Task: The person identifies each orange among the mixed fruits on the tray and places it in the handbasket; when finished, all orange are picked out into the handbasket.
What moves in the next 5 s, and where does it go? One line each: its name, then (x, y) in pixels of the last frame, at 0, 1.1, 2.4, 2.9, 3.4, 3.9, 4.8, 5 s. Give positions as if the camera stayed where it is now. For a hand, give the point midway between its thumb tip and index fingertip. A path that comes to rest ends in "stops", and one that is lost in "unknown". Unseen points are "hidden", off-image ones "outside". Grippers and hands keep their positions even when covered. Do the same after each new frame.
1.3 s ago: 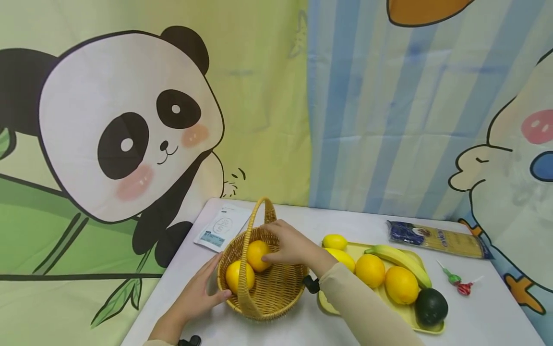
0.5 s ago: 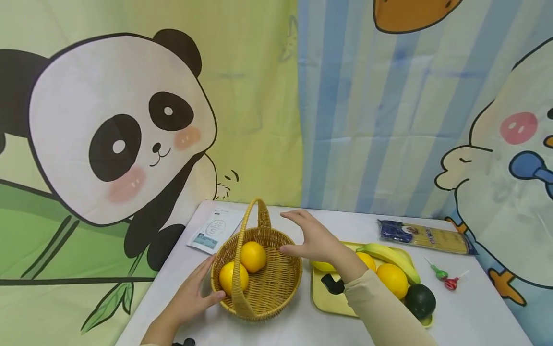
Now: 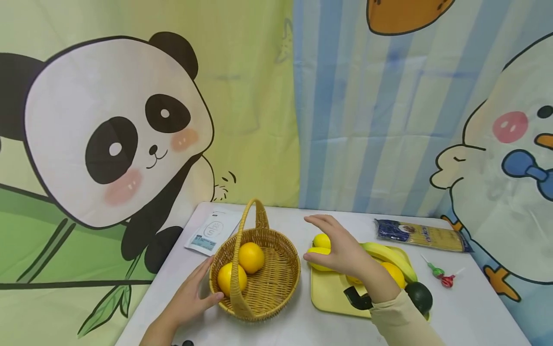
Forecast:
right hand: (302, 238) (369, 242) (382, 256) (382, 264) (380, 271) stops

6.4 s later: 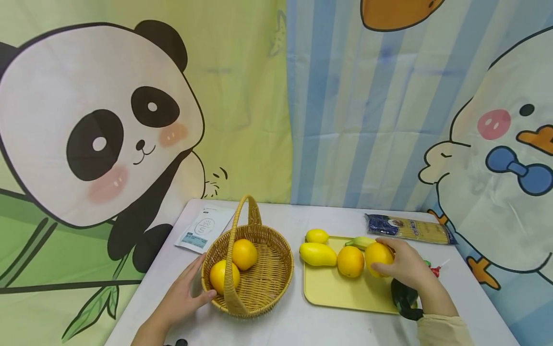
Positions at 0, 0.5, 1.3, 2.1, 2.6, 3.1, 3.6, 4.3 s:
orange: (379, 260) (372, 255) (359, 246) (343, 237) (332, 233) (318, 232) (305, 233) (291, 234)
right hand: (371, 254) (364, 249) (353, 240) (335, 233) (326, 229) (311, 229) (297, 230) (284, 231)

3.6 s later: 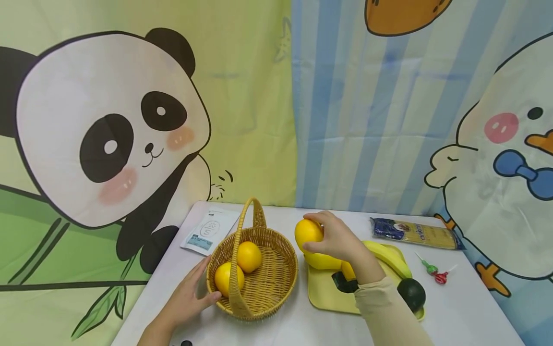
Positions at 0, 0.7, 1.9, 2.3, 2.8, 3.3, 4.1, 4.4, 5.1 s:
orange: (309, 235) (296, 237) (278, 244) (274, 248) (272, 250) (272, 255) stops
right hand: (302, 232) (288, 234) (270, 241) (267, 244) (263, 248) (263, 256) (262, 259) (262, 260) (262, 247)

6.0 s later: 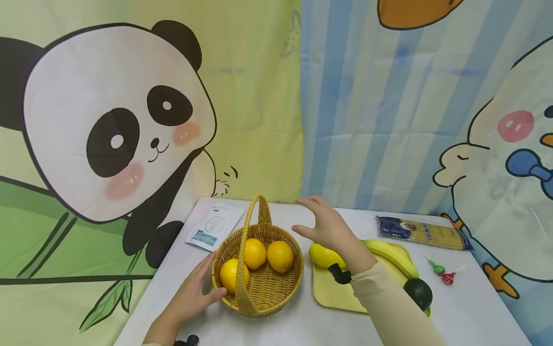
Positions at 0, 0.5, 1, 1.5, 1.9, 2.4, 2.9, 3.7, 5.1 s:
right hand: (292, 216) (319, 210) (341, 215) (352, 227) (356, 238) (357, 250) (357, 257) stops

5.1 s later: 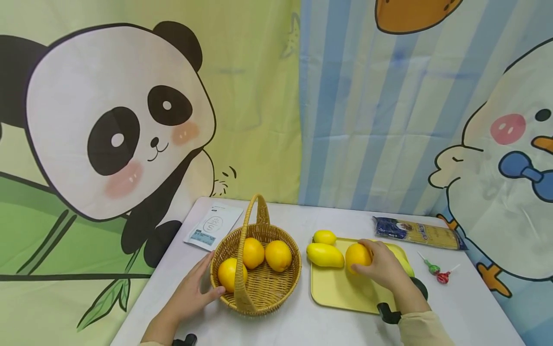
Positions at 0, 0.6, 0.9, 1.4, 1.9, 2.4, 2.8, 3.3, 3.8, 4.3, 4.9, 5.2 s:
orange: (359, 259) (352, 251) (347, 247) (340, 244) (330, 241) (319, 238) (308, 238) (295, 240) (279, 243) (269, 249) (260, 259) (259, 263)
right hand: (353, 256) (347, 248) (342, 243) (334, 241) (325, 238) (313, 235) (301, 236) (288, 238) (272, 241) (260, 248) (253, 259) (253, 263)

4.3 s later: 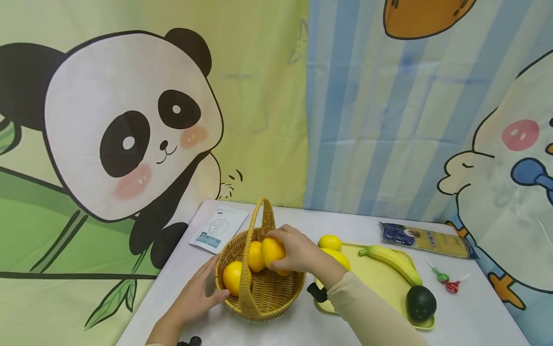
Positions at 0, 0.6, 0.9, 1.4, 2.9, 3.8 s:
orange: (274, 253) (265, 262) (264, 267) (263, 274) (263, 286) (267, 285)
right hand: (265, 251) (258, 262) (258, 267) (256, 277) (255, 292) (270, 243)

